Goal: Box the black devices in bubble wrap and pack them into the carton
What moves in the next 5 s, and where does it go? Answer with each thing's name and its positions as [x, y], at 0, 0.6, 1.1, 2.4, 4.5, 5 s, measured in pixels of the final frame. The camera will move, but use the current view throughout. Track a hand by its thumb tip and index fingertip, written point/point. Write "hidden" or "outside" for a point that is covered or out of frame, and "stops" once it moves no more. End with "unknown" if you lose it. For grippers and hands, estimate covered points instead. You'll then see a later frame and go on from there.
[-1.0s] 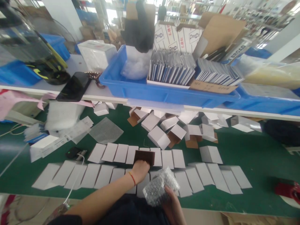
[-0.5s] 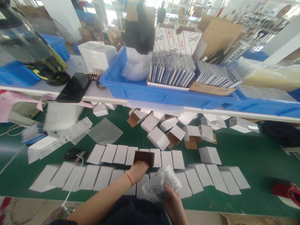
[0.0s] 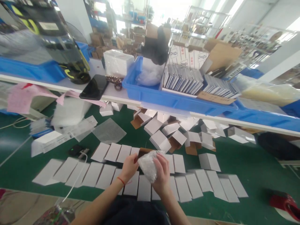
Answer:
bubble-wrapped black device: [150, 166] [142, 160] [147, 159] [146, 157] hidden hidden
left hand: [138, 159]/[136, 163] [136, 166]/[138, 166] [141, 165]/[146, 163] [145, 166]/[149, 160] unknown
right hand: [153, 169]/[153, 160] [144, 164]/[143, 156] [151, 167]/[148, 165] [146, 165]/[144, 158] unknown

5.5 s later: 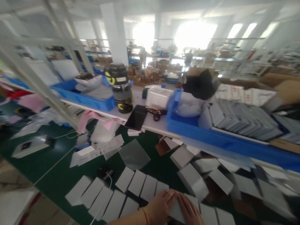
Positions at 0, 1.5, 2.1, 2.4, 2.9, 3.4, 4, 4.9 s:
small white cardboard box: [177, 209] [242, 221] outside stops
small white cardboard box: [193, 181] [193, 181] [193, 181] [193, 181] [193, 181] [190, 179] [203, 214] [182, 177]
black device with metal valve and white cable: [104, 173] [104, 173] [104, 173] [104, 173] [104, 173] [104, 173] [107, 169] [109, 166]
left hand: [175, 215]/[178, 194] outside outside outside outside outside [110, 169]/[105, 166] [111, 166]/[108, 159]
right hand: [177, 210]/[175, 197] outside outside outside [263, 212]/[260, 212] [198, 186]/[203, 184] [222, 212]/[223, 205] unknown

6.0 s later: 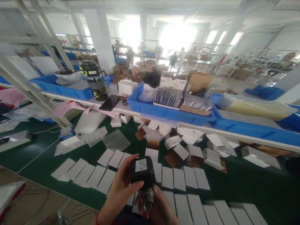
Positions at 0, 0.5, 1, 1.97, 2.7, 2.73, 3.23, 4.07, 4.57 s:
black device with metal valve and white cable: [143, 178] [151, 192] [155, 202] [155, 186] [150, 180] [149, 179] [150, 179] [140, 179] [137, 175]
left hand: [142, 182]/[137, 157] [155, 209]/[155, 175] [157, 220]/[159, 183] [156, 203]/[151, 169] [153, 194]/[144, 166] [152, 191]/[143, 166] [145, 178]/[145, 163] [144, 176]/[139, 169] [141, 172]/[136, 167]

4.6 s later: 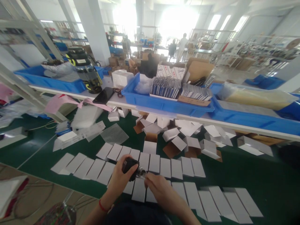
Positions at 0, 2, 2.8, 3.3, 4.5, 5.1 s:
black device with metal valve and white cable: [133, 168] hidden [147, 157] [144, 158] [141, 157] [142, 156]
clear bubble wrap bag: [114, 134] [113, 135] [132, 145] [132, 152] [147, 162] [146, 156]
left hand: [138, 165]/[132, 161] [117, 146]/[115, 146] [137, 159]/[138, 161] [149, 168]/[150, 173] [139, 166]/[143, 167] [138, 162]/[139, 165]

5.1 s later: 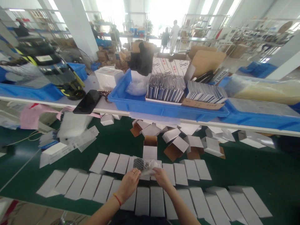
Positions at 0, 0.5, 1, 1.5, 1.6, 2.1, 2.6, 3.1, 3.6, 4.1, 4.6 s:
small white cardboard box: [150, 149] [150, 149] [150, 149] [150, 149] [150, 149] [149, 165] [149, 168] [148, 171] [146, 174] [148, 171] [146, 171]
black device with metal valve and white cable: [142, 165] [147, 166] [144, 171] [160, 166] [163, 167] [173, 176] [145, 195] [143, 179] [144, 175] [148, 171] [146, 172]
clear bubble wrap bag: [147, 167] [150, 166] [145, 169] [160, 165] [162, 166] [171, 176] [145, 195] [143, 179] [144, 175] [148, 171] [146, 172]
left hand: [138, 174]/[140, 177] [146, 172]/[146, 163] [148, 162]/[149, 163] [148, 149]/[148, 145] [147, 149]/[148, 146] [143, 167]/[146, 169] unknown
right hand: [155, 175]/[150, 174] [156, 170]/[157, 173] [152, 163]/[149, 159] [161, 163]/[161, 160] [165, 164]/[164, 162] [167, 180]/[174, 168] [148, 197]/[145, 185] [147, 183]/[143, 170] [149, 178]/[146, 169] [150, 178]/[150, 175] [150, 183]/[150, 178]

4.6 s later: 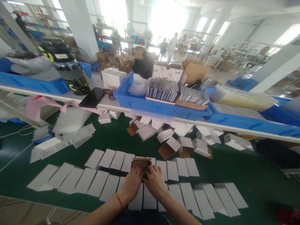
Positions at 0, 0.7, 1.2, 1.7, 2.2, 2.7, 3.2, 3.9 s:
left hand: [138, 177]/[144, 169] [134, 169]/[133, 167] [134, 170]/[133, 167] [136, 172]/[135, 157] [133, 174]/[135, 162] [137, 183]/[141, 170] [135, 178]/[139, 171] [135, 177]/[141, 171]
right hand: [145, 176]/[144, 173] [145, 166]/[144, 162] [144, 166]/[144, 161] [144, 176]/[146, 159] [145, 179]/[147, 160] [146, 165]/[144, 161] [144, 164]/[144, 161] [145, 172]/[140, 163]

